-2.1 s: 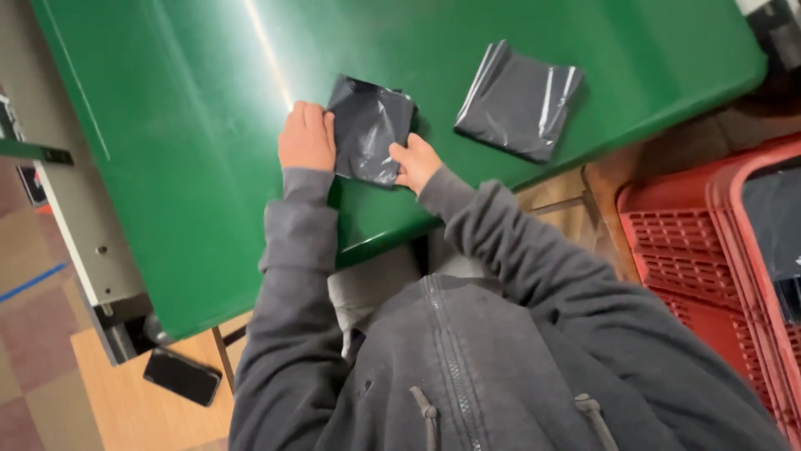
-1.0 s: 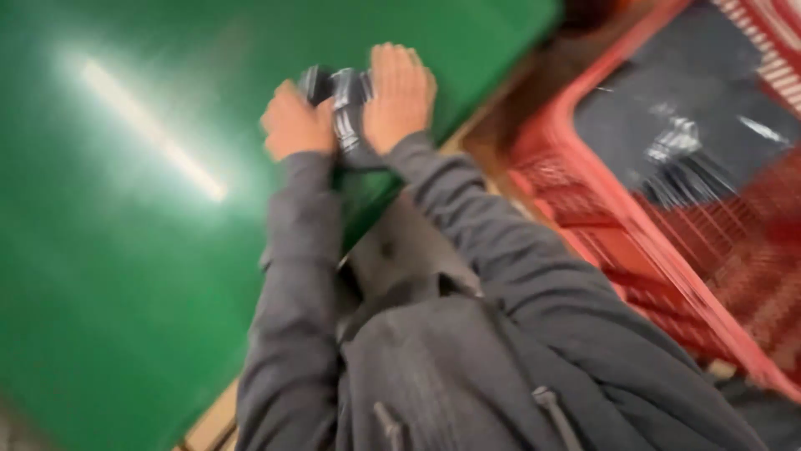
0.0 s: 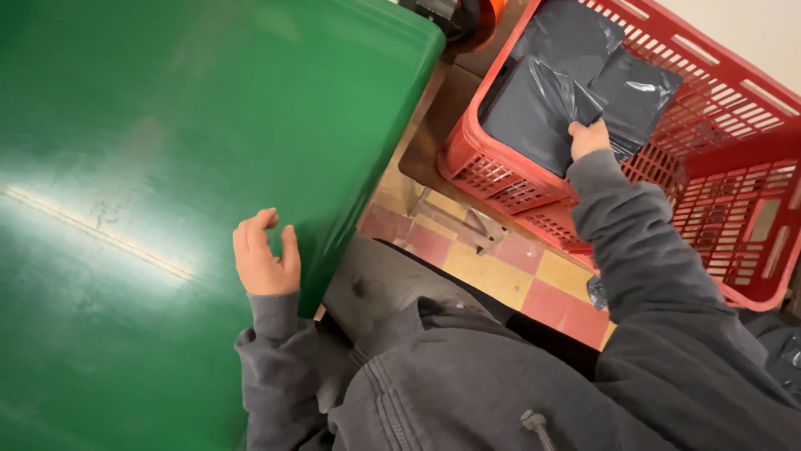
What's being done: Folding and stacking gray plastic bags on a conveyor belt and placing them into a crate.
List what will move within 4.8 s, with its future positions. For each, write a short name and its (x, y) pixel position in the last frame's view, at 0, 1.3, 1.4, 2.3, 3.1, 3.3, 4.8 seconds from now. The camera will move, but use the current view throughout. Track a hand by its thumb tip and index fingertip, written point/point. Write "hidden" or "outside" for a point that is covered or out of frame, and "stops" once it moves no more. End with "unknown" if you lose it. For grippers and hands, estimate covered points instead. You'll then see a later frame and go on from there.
gray plastic bag: (538, 115) (463, 93) stops
gray plastic bag: hidden outside outside (153, 235) (178, 198) (172, 198) (193, 199)
left hand: (287, 226)/(274, 211) (317, 281)/(303, 276) (322, 279)/(304, 273) (325, 272)/(289, 262) (129, 245)/(133, 252) (138, 250)/(140, 255) (235, 265)/(202, 260)
right hand: (570, 123)/(581, 116) (366, 196)/(352, 177) (352, 204)/(344, 192) (394, 185)/(387, 173) (210, 96)/(208, 81) (197, 97)/(177, 60) (272, 171)/(251, 167)

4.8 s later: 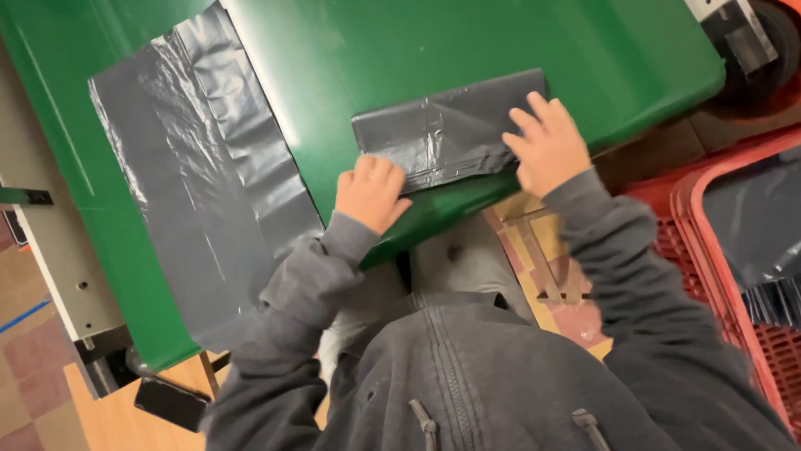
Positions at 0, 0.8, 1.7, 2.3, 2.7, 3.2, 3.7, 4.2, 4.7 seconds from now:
gray plastic bag: (206, 175) (206, 175) (206, 175) (249, 227) (295, 143) (304, 157) (289, 192) (272, 201) (304, 201)
left hand: (409, 198)/(392, 174) (391, 101)/(406, 129) (158, 338)/(181, 335) (143, 374)/(164, 359) (194, 160)/(184, 158) (218, 165)/(197, 153) (130, 203)/(196, 181) (234, 279)/(213, 262) (280, 257)/(286, 259)
right hand: (513, 153)/(500, 137) (480, 143)/(481, 139) (358, 278)/(359, 267) (368, 275)/(360, 258) (314, 63)/(314, 74) (303, 92)/(305, 71) (331, 170)/(308, 171) (325, 195)/(315, 192) (309, 260)/(285, 256)

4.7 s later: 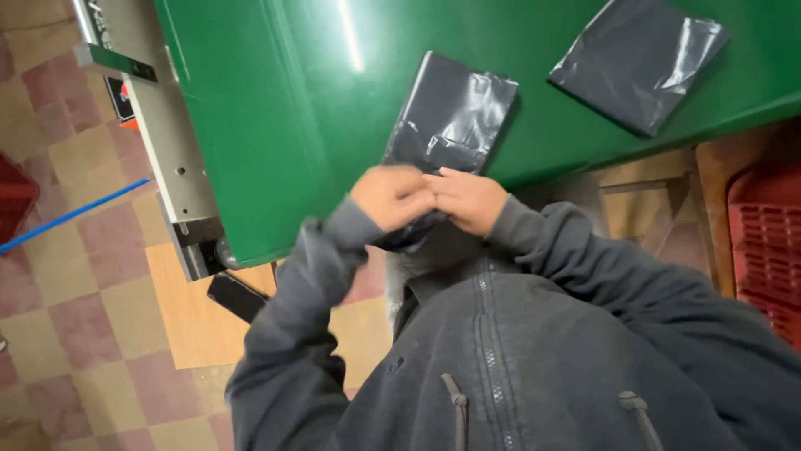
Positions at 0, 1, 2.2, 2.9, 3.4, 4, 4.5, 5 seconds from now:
gray plastic bag: (444, 135) (695, 7) outside outside outside outside hidden hidden
left hand: (420, 189)/(421, 194) outside outside (755, 148)/(797, 119) (661, 183)/(680, 161) (602, 184)/(608, 172) (581, 199)/(557, 214) (610, 199)/(604, 181)
right hand: (447, 199)/(424, 190) (748, 10)/outside outside outside outside outside (783, 169)/(780, 175) (679, 167)/(681, 156)

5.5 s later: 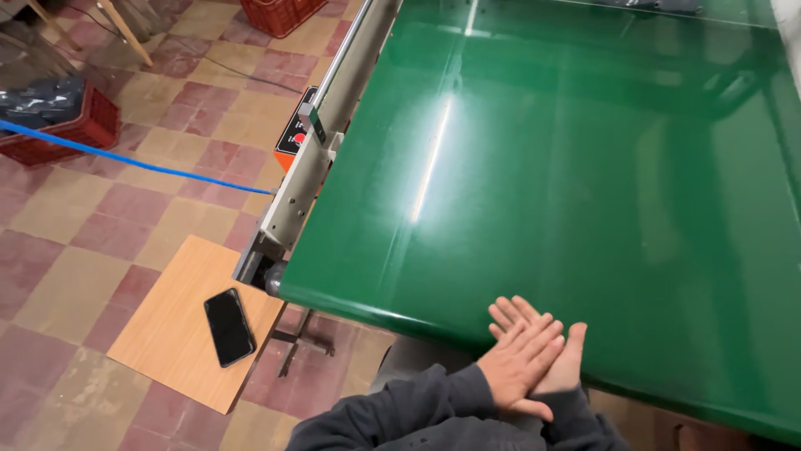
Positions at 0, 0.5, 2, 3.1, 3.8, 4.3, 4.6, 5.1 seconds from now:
gray plastic bag: outside outside outside (576, 230) (574, 208) (584, 196) (586, 203) (576, 239)
left hand: (551, 414)/(559, 336) (543, 322)/(546, 285) (546, 338)/(565, 294) (503, 179)/(495, 183) (493, 186)/(488, 164) (566, 236)/(566, 227) (566, 241)/(565, 238) (455, 172)/(501, 199)
right hand: (587, 323)/(519, 296) (616, 348)/(590, 335) (619, 351)/(627, 339) (684, 211)/(646, 215) (616, 189)/(639, 159) (600, 203)/(611, 186) (595, 204)/(608, 200) (619, 243)/(620, 238)

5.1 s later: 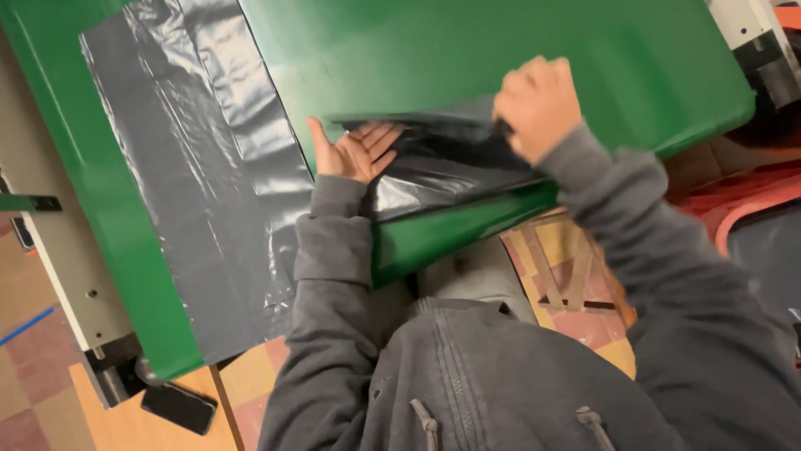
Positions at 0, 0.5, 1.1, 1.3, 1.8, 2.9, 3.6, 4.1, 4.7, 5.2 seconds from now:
gray plastic bag: (438, 157) (448, 166) (479, 171) (487, 171) (482, 203) stops
gray plastic bag: (200, 169) (200, 169) (200, 169) (200, 169) (256, 222) (270, 214) (298, 149) (313, 151) (298, 182) (280, 208)
left hand: (307, 121)/(376, 119) (404, 231)/(388, 211) (422, 154)/(419, 179) (439, 174)/(427, 169) (275, 256)/(231, 216) (239, 337)/(246, 325) (173, 179)/(189, 182) (223, 180)/(199, 170) (151, 185)/(210, 168) (237, 282)/(222, 269)
right hand: (504, 113)/(501, 109) (494, 201)/(479, 175) (519, 195)/(514, 188) (519, 192)/(527, 180) (359, 299)/(352, 253) (341, 306)/(338, 298) (321, 94)/(314, 69) (313, 86)/(315, 47) (330, 177)/(315, 173) (311, 227)/(301, 223)

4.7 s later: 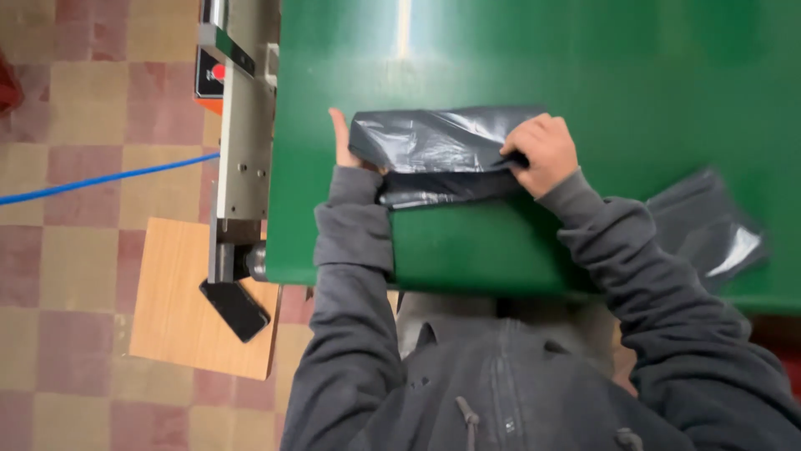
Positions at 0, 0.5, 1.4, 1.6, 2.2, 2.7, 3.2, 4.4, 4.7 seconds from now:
gray plastic bag: (447, 150) (442, 180) (482, 181) (511, 186) (695, 201) (675, 201) (752, 270) outside outside
left hand: (334, 111)/(385, 112) (389, 229)/(382, 212) (447, 165)/(428, 162) (480, 179)/(469, 180) (634, 162)/(617, 154) (624, 165)/(614, 153) (698, 222)/(721, 208) (767, 315)/outside (769, 308)/outside
right hand: (512, 157)/(507, 149) (495, 201)/(486, 194) (491, 197)/(489, 197) (518, 192)/(522, 188) (704, 215)/(783, 200) (693, 206)/(757, 184) (713, 238)/outside outside outside

